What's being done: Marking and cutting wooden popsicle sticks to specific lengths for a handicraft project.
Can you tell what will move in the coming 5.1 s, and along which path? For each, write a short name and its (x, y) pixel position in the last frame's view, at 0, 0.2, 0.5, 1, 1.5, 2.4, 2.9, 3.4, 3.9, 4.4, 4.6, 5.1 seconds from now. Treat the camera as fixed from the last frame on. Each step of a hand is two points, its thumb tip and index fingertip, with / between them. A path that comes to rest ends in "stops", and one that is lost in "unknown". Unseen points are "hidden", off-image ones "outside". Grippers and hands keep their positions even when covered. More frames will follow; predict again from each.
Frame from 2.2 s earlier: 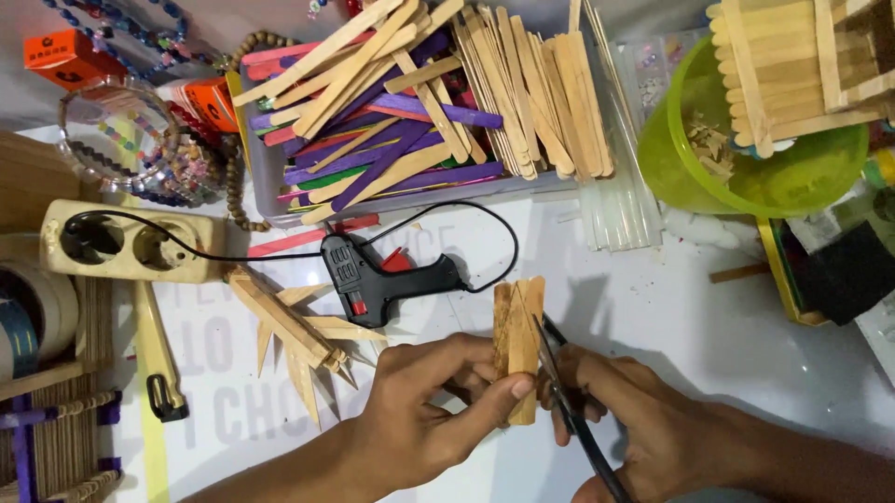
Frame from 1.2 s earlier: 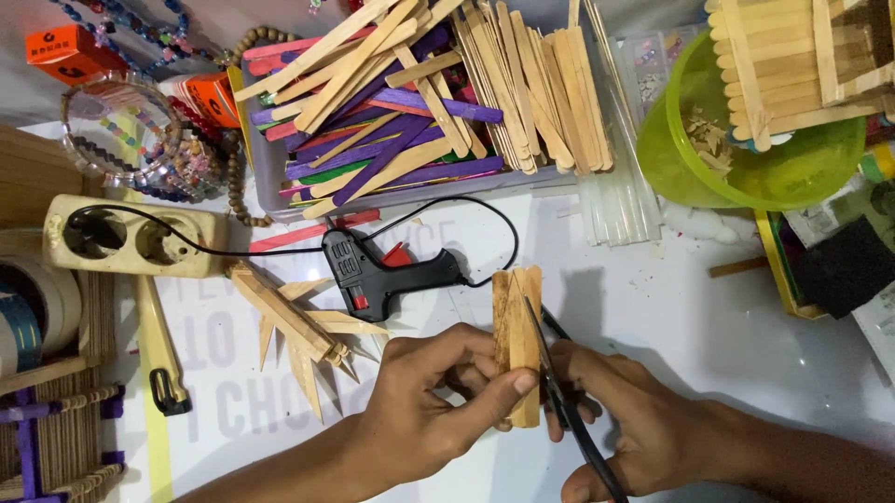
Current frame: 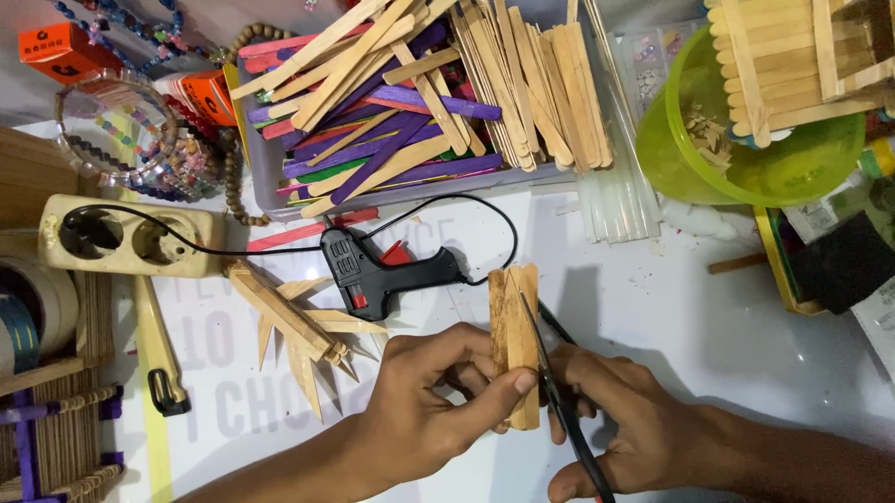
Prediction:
small panel of joined popsicle sticks: (515, 341) (515, 342) (514, 342) (518, 345) (518, 347) (520, 355) (521, 357) (526, 361) (528, 362) (527, 364) (528, 366) (532, 373)
black and red scissors: (558, 398) (557, 398) (556, 398) (562, 404) (560, 403) (562, 410) (561, 412) (564, 412) stops
left hand: (527, 382)/(505, 378) (527, 381)/(501, 381) (527, 381)/(505, 381) (529, 387)/(509, 380) (530, 388)/(507, 385) (532, 397)/(514, 393) (533, 399)/(509, 399) (534, 401)/(520, 395) (537, 402)/(523, 398) (539, 402)/(517, 406) stops
right hand: outside/(543, 404) (559, 501)/(543, 402) (556, 498)/(534, 391) outside/(539, 404) outside/(532, 394) outside/(539, 410) outside/(536, 409) outside/(537, 406) outside/(542, 414) outside/(542, 416) outside/(547, 425) outside/(552, 430)

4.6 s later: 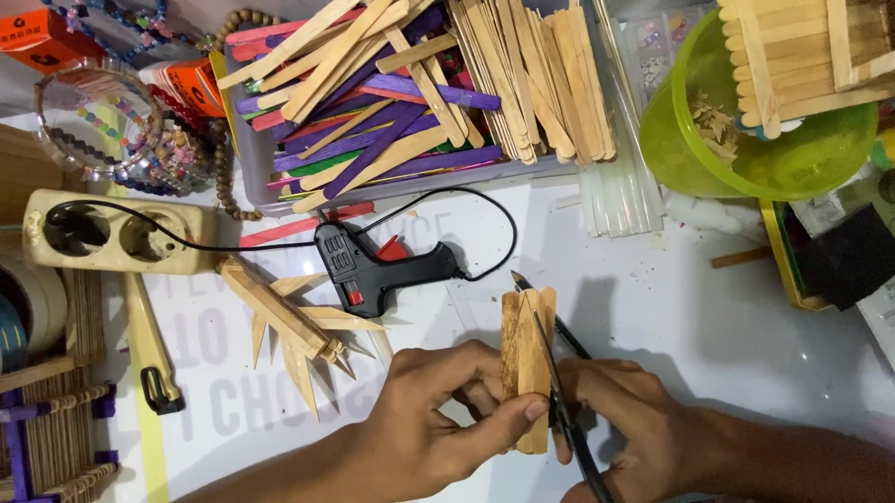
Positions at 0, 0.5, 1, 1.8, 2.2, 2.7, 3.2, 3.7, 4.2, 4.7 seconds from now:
small panel of joined popsicle sticks: (527, 366) (531, 373) (532, 374) (536, 380) (535, 383) (535, 385) (539, 387) stops
left hand: (537, 405)/(515, 408) (542, 410)/(518, 412) (544, 413)/(509, 418) (545, 415)/(520, 417) (547, 419)/(521, 418) (547, 420)/(522, 418) (548, 420)/(519, 421) (550, 425)/(532, 414) stops

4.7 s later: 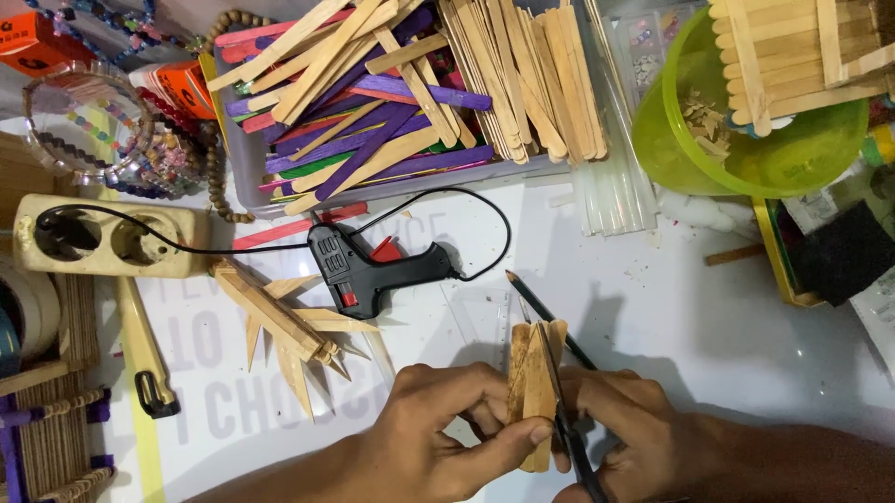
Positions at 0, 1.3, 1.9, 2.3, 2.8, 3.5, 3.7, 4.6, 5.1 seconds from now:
small panel of joined popsicle sticks: (533, 393) (536, 397) (538, 401) (540, 406) (540, 403) (544, 410) stops
left hand: (545, 430)/(531, 416) (545, 436)/(527, 423) (546, 441)/(539, 425) (548, 441)/(528, 433) (548, 439)/(527, 431) (553, 445)/(534, 439) (552, 446)/(530, 440) (553, 446)/(521, 443) (554, 451)/(521, 446)
right hand: outside/(538, 425) outside/(548, 430) outside/(541, 427) outside/(552, 431) outside/(548, 429) outside/(551, 424) outside/(556, 435) outside/(552, 428) outside/(546, 408)

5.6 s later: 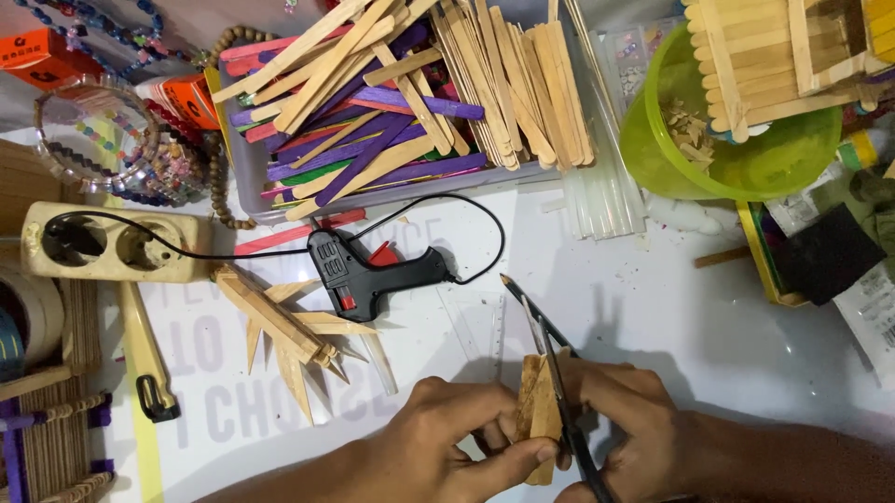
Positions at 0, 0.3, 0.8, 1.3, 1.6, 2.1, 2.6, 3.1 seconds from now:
small panel of joined popsicle sticks: (540, 416) (541, 417) (537, 416) (537, 418) (542, 422) (544, 423) (543, 422) (554, 435)
black and red scissors: (565, 414) (566, 414) (566, 410) (566, 411) (569, 408) (571, 409) (568, 404) (599, 375)
wedge-shaped wooden offcut: hidden hidden (580, 347) (488, 259) stops
right hand: outside/(541, 415) outside/(540, 409) outside/(598, 387) outside/(544, 402) outside/(557, 417) outside/(546, 413) outside/(547, 411) (567, 477)/(570, 382)

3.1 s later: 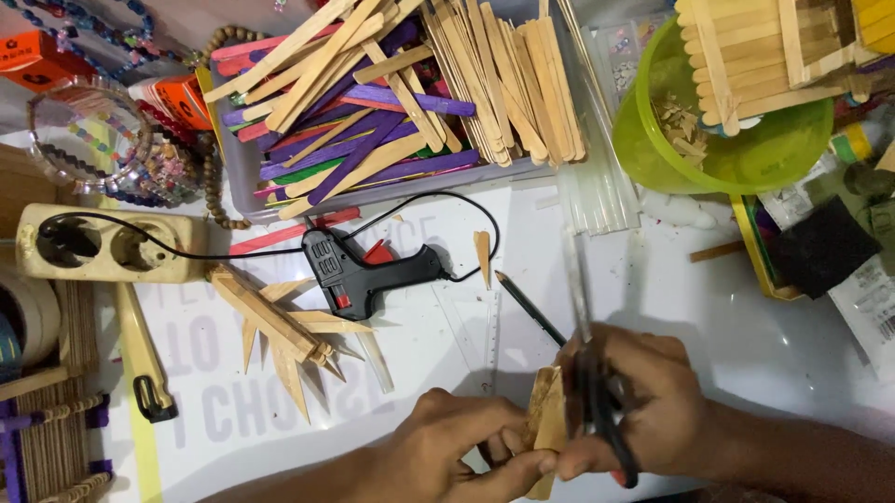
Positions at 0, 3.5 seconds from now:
small panel of joined popsicle sticks: (547, 430) (524, 415)
left hand: (548, 458)/(520, 454) (528, 431)/(499, 439)

